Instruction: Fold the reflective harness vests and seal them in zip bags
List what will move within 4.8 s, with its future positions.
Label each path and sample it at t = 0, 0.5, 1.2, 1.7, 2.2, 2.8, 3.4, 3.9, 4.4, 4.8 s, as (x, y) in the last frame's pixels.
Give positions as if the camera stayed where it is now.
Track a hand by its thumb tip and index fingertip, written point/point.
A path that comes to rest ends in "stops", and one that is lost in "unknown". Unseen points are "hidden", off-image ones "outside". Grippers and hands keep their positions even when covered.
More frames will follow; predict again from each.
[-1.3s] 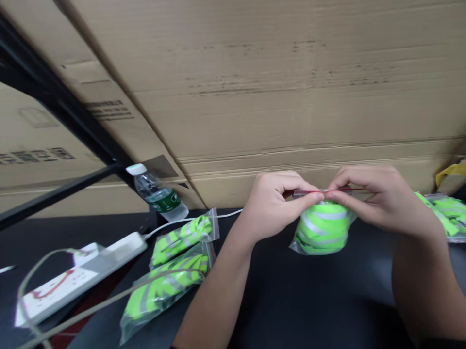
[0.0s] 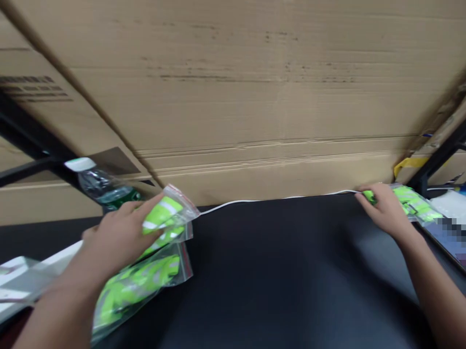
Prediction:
neon reflective harness vest: (370, 196) (363, 198) (294, 224) (290, 224) (285, 225) (286, 215) (274, 219) (275, 222) (276, 233) (286, 241)
clear plastic zip bag: (368, 196) (361, 198) (297, 223) (290, 224) (287, 229) (285, 217) (273, 221) (274, 225) (276, 235) (290, 241)
left hand: (163, 222)/(165, 194) (190, 219)/(182, 203) (287, 235)/(279, 230) (274, 230)/(267, 231) (281, 243)/(277, 218) (281, 244)/(277, 269) (285, 242)/(285, 251) (284, 248)/(285, 264) (290, 269)/(284, 281) (291, 263)/(286, 228)
right hand: (357, 196)/(359, 193) (365, 210)/(372, 202) (308, 235)/(296, 218) (305, 230)/(303, 211) (302, 271)/(293, 260) (298, 239)/(299, 246) (290, 240)/(291, 244) (295, 235)/(296, 242) (302, 248)/(289, 231) (309, 225)/(317, 229)

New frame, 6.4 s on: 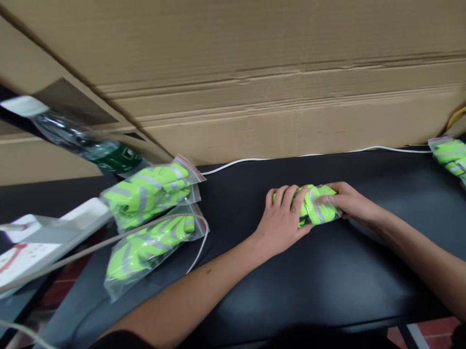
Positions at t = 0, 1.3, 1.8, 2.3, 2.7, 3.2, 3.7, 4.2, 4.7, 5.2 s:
neon reflective harness vest: (312, 206) hidden (343, 184) (337, 183) (324, 183) (321, 182) (316, 192) (314, 198) (313, 210) (316, 208)
clear plastic zip bag: (306, 206) (300, 193) (236, 152) (170, 139) (188, 163) (217, 168) stops
left hand: (311, 221)/(307, 188) (292, 207)/(284, 186) (233, 166)/(214, 152) (166, 151)/(135, 124) (181, 155)/(153, 118) (289, 205)/(296, 186) (317, 221)/(320, 192) (309, 207)/(308, 187) (289, 194)/(295, 182) (292, 189)/(283, 167)

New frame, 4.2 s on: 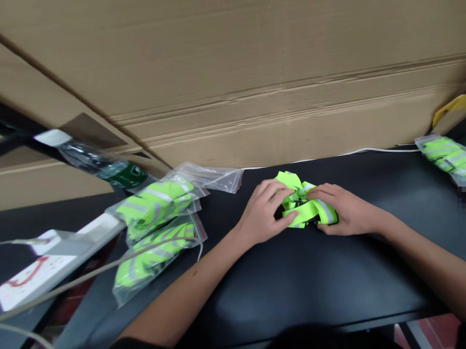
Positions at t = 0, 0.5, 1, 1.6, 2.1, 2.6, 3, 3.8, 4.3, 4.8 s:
neon reflective harness vest: (304, 202) (302, 214) (305, 211) (318, 207) (316, 213) (294, 195) (304, 205) (316, 218) (306, 227) (295, 233)
left hand: (298, 211)/(297, 192) (280, 200)/(285, 187) (283, 194)/(273, 174) (311, 236)/(323, 218) (311, 251)/(311, 220) (300, 238)/(297, 220) (305, 254)/(306, 238) (280, 210)/(279, 204) (310, 283)/(309, 257) (275, 265)/(283, 266)
right hand: (320, 226)/(304, 202) (316, 231)/(305, 207) (301, 202)/(308, 194) (323, 173)/(325, 166) (327, 217)/(329, 207) (317, 227)/(312, 221) (329, 242)/(326, 236) (365, 250)/(369, 233) (336, 313)/(322, 277) (344, 270)/(339, 269)

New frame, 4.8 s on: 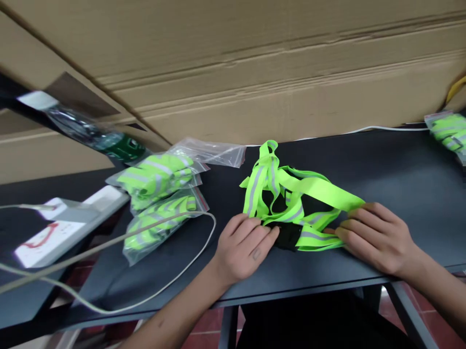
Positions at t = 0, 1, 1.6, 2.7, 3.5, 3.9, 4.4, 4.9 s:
neon reflective harness vest: (293, 204) (297, 201) (308, 175) (302, 176) (309, 184) (303, 179) (297, 179) (297, 181)
left hand: (273, 231)/(280, 233) (264, 183)/(251, 160) (232, 172)/(229, 165) (241, 151)/(248, 158) (300, 160)/(297, 154) (295, 133)/(293, 142) (272, 130)/(264, 127) (283, 161)/(282, 161)
right hand: (339, 236)/(335, 235) (294, 182)/(292, 170) unknown

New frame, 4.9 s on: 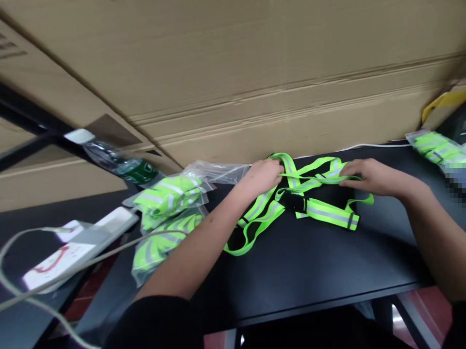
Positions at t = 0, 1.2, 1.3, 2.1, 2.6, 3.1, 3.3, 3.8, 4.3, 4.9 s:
neon reflective harness vest: (297, 196) (299, 191) (300, 191) (311, 219) (321, 229) (318, 220) (319, 221) (317, 218) (314, 207) (313, 208)
left hand: (283, 177)/(283, 178) (277, 164)/(285, 164) (286, 179)/(292, 175) (276, 229)/(278, 208) (256, 199)/(245, 198) (282, 167)/(273, 172) (284, 173)/(282, 175) (271, 200)/(271, 193) (328, 252)/(333, 240) (328, 258)/(328, 247)
right hand: (340, 185)/(339, 187) (350, 167)/(339, 168) (347, 172)/(340, 168) (339, 240)/(334, 246) (351, 251)/(378, 267) (323, 233)/(325, 238) (333, 236)/(325, 234) (340, 201)/(328, 195) (349, 166)/(338, 161) (341, 207)/(317, 199)

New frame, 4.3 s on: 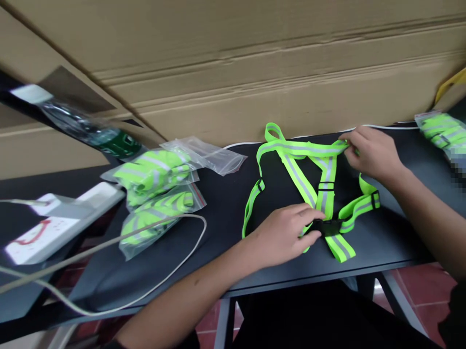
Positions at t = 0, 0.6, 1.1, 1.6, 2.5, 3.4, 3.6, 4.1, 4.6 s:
neon reflective harness vest: (309, 189) (309, 190) (309, 204) (305, 184) (309, 181) (312, 168) (310, 167) (314, 164) (315, 185)
left hand: (321, 233)/(326, 222) (321, 238)/(321, 228) (323, 287)/(315, 274) (334, 290)/(318, 272) (281, 229)/(294, 221) (260, 172)/(266, 167) (244, 165)/(252, 158) (278, 183)/(261, 155) (286, 219)/(299, 218)
right hand: (350, 147)/(339, 142) (337, 190)/(314, 181) (331, 174)/(316, 172) (332, 152)/(317, 140) (331, 159)/(321, 160) (324, 190)/(316, 183) (339, 178)/(330, 170) (317, 191)/(316, 179) (330, 201)/(323, 178)

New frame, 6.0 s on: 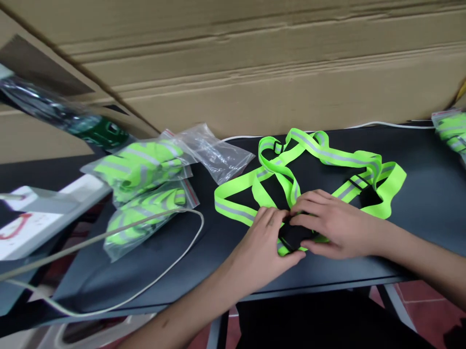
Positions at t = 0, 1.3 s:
left hand: (299, 247)/(292, 225) (208, 234)/(214, 229)
right hand: (307, 244)/(296, 229) (437, 178)/(417, 173)

